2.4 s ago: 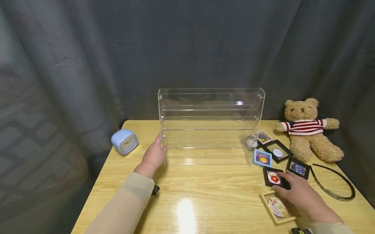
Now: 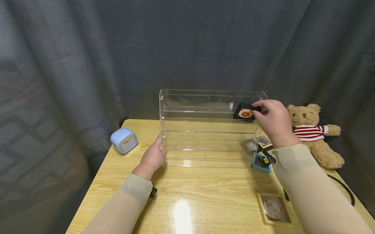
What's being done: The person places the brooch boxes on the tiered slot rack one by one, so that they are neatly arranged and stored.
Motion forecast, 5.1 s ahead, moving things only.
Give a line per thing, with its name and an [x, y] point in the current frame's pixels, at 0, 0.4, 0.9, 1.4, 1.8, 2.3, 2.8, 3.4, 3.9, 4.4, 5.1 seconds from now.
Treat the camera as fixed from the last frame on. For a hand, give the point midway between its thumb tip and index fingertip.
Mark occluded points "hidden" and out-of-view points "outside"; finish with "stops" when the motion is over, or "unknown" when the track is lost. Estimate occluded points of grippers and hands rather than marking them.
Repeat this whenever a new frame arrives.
black brooch box with red flower badge: [246, 112] [243, 119] [245, 123] [240, 123] stops
light blue brooch box: [261, 164] [261, 164] [261, 164] [261, 164] [261, 164] [261, 162] [271, 156] [275, 124] [245, 113] [238, 110] [230, 109]
right hand: [257, 108] [252, 115] [255, 117] [277, 133] [267, 159] [263, 163] [275, 157] [276, 122] [246, 111] [238, 109] [236, 104]

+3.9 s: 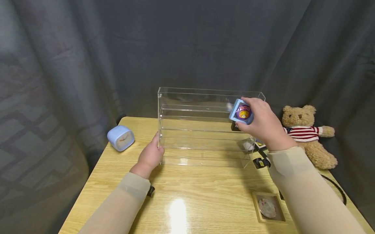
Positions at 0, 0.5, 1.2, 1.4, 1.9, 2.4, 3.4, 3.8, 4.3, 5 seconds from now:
light blue brooch box: [243, 112] [235, 110] [227, 109] [227, 111] [222, 121] stops
large black brooch box with white badge: [270, 153] [270, 153] [270, 153] [270, 153] [270, 153] [270, 153] [270, 154] [269, 154] [273, 150] [266, 106]
right hand: [243, 111] [236, 109] [234, 104] [234, 106] [230, 115] [252, 112] [273, 154] [273, 156] [277, 149] [271, 107]

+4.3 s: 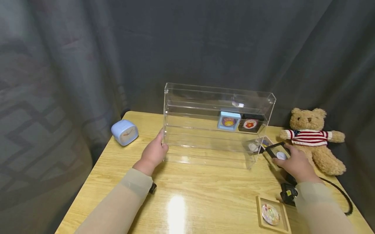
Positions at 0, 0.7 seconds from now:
large black brooch box with white badge: [279, 153] [278, 108]
right hand: [284, 152] [282, 109]

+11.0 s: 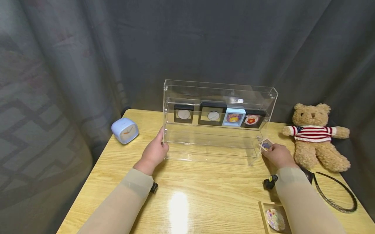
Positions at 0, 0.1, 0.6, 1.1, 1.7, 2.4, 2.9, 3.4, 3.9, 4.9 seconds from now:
pale pink brooch box: [267, 146] [268, 146] [293, 123] [263, 123] [254, 128] [246, 134] [241, 138] stops
black brooch box with purple badge: [307, 175] [307, 175] [307, 175] [307, 175] [307, 175] [307, 175] [307, 175] [307, 175] [296, 171] [294, 166]
right hand: [271, 154] [272, 152] [298, 124] [270, 124] [260, 129] [256, 132] [255, 137] [283, 141] [296, 170] [298, 162]

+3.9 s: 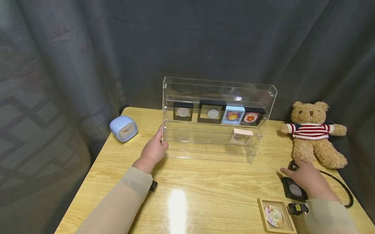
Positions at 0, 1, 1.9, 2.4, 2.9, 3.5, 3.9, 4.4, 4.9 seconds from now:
black brooch box with purple badge: [295, 168] [292, 163] [242, 123] [223, 121] [223, 124] [221, 134] stops
right hand: [294, 167] [296, 160] [244, 124] [226, 123] [229, 121] [228, 131] [240, 131] [287, 159] [288, 180]

